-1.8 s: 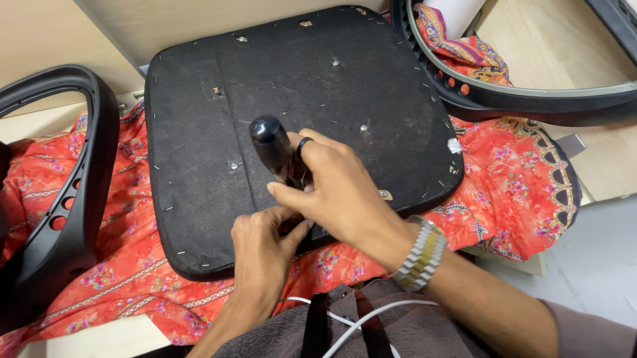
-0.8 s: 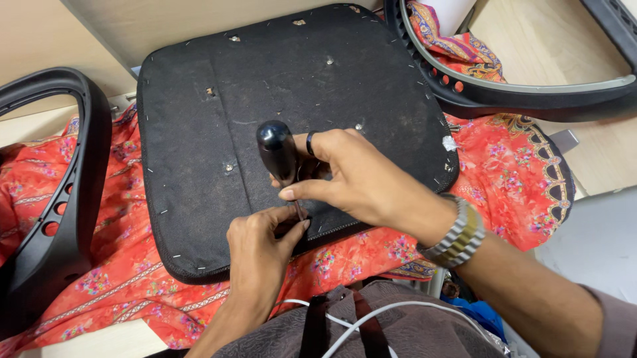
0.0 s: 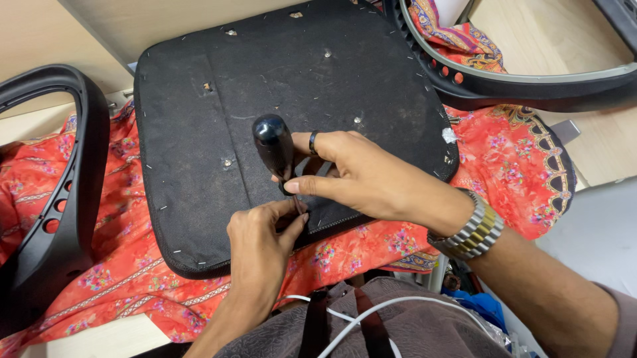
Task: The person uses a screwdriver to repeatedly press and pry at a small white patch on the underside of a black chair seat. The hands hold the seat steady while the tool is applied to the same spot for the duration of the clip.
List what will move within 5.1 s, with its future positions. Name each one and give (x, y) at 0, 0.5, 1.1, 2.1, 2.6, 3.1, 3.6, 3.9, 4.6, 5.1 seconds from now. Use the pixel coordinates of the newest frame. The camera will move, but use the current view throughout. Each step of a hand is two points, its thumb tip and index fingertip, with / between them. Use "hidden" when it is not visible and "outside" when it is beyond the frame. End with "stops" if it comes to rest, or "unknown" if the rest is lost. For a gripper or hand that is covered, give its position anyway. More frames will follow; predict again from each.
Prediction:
black-handled screwdriver: (281, 160) (289, 169) (286, 162) (283, 181) (290, 169) (302, 165) (303, 159) (299, 162) (289, 162) (287, 168)
left hand: (302, 215)/(299, 205) (301, 217)/(294, 207) (303, 217)/(298, 205) (298, 223)/(286, 217) (301, 218)/(296, 208) (301, 218)/(296, 208) (300, 222)/(296, 206) (301, 219)/(294, 208) stops
right hand: (291, 190)/(273, 163) (277, 181)/(298, 170) (281, 188)/(295, 174) (275, 198)/(301, 194) (282, 204)/(283, 185) (282, 181)/(318, 182) (292, 193)/(289, 175) (291, 193)/(293, 176) (283, 192)/(315, 178) (274, 194)/(279, 162)

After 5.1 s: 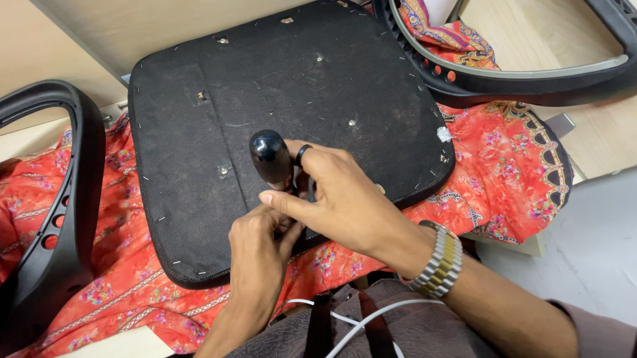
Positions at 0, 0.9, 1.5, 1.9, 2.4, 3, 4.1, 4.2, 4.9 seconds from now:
black-handled screwdriver: (278, 172) (286, 177) (266, 196) (264, 198) (260, 206) (293, 176) (299, 187) (299, 182) (282, 170)
right hand: (266, 199)/(270, 167) (270, 204)/(290, 181) (261, 223)/(287, 198) (276, 226)/(268, 202) (262, 228)/(288, 204) (281, 205)/(299, 189) (278, 202)/(315, 200) (278, 203)/(315, 189) (271, 194)/(290, 182)

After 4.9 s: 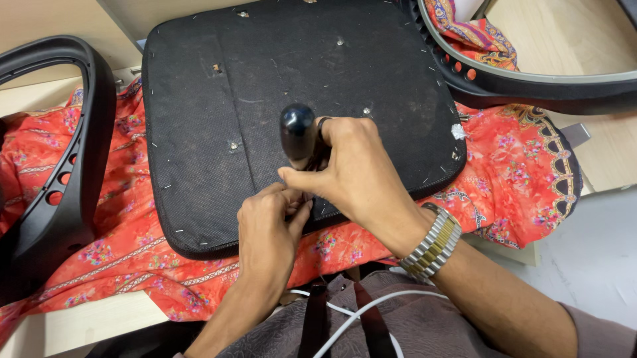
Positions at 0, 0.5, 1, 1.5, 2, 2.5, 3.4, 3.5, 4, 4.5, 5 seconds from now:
black-handled screwdriver: (300, 149) (300, 151) (305, 162) (297, 164) (284, 163) (298, 163) (308, 158) (303, 162) (309, 152) (307, 153) (300, 163)
right hand: (286, 171)/(306, 162) (298, 180)/(315, 168) (291, 175)/(314, 163) (291, 186)/(313, 171) (288, 191)/(295, 175) (284, 175)/(308, 163) (288, 174)/(318, 166) (283, 179)/(314, 170) (304, 183)/(323, 176) (291, 182)/(321, 165) (284, 190)/(311, 177)

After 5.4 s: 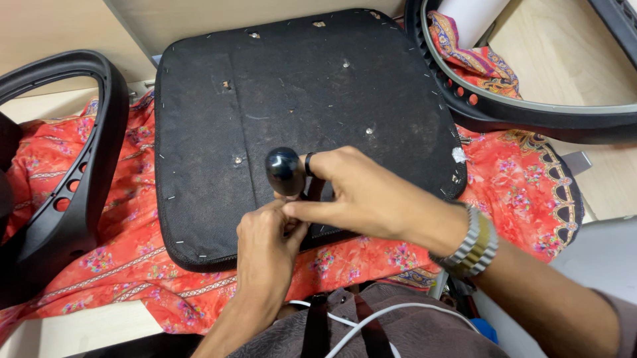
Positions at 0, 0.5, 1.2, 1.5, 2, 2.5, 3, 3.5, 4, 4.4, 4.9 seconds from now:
black-handled screwdriver: (289, 183) (284, 179) (293, 169) (284, 172) (292, 177) (297, 175) (295, 177) (279, 170) (295, 161) (302, 160) (297, 175)
right hand: (286, 215)/(299, 198) (275, 206)/(297, 190) (296, 199)/(313, 184) (275, 191)/(296, 178) (289, 206)/(302, 189) (283, 186)/(304, 181) (291, 206)/(310, 188) (275, 188)/(296, 178) (286, 190)/(290, 176) (290, 183)/(314, 175) (285, 202)/(292, 180)

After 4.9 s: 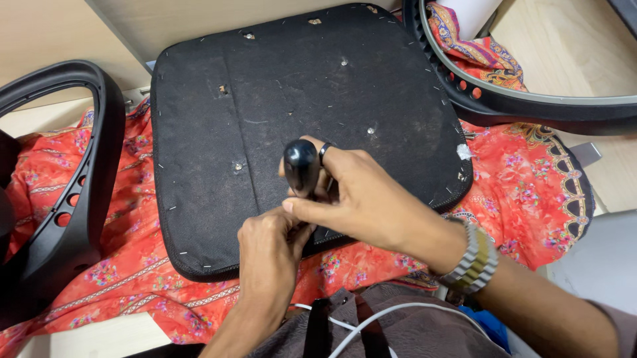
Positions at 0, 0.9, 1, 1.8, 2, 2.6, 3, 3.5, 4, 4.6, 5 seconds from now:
black-handled screwdriver: (303, 180) (306, 188) (299, 179) (301, 187) (303, 184) (311, 181) (297, 183) (307, 173) (296, 179) (329, 157) (414, 137)
right hand: (291, 208)/(297, 185) (291, 202)/(319, 195) (292, 212)/(302, 196) (288, 198)/(318, 201) (295, 211)/(326, 187) (294, 195)/(318, 186) (297, 217)/(301, 192) (292, 188)/(320, 184) (295, 216)/(299, 193) (307, 176)/(339, 185) (377, 143)/(390, 162)

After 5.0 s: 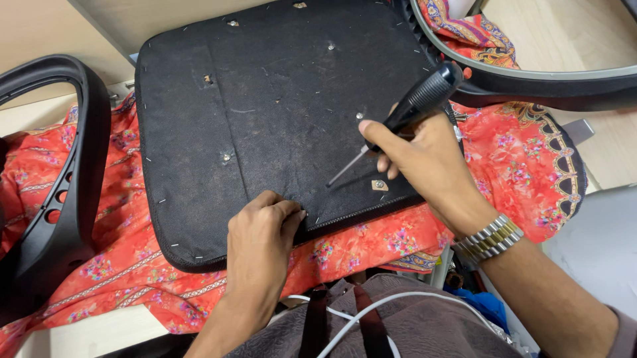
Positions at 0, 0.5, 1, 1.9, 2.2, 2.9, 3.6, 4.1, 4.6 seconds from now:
black-handled screwdriver: (400, 117) (370, 152) (322, 152) (284, 180) (283, 181) (286, 176) (283, 174) (283, 176) (277, 180)
right hand: (363, 126)/(377, 144) (336, 165)/(349, 171) (299, 179)/(315, 176) (272, 203)/(290, 190) (271, 205)/(291, 189) (275, 200)/(299, 188) (272, 198)/(295, 188) (271, 201)/(298, 190) (264, 203)/(282, 190)

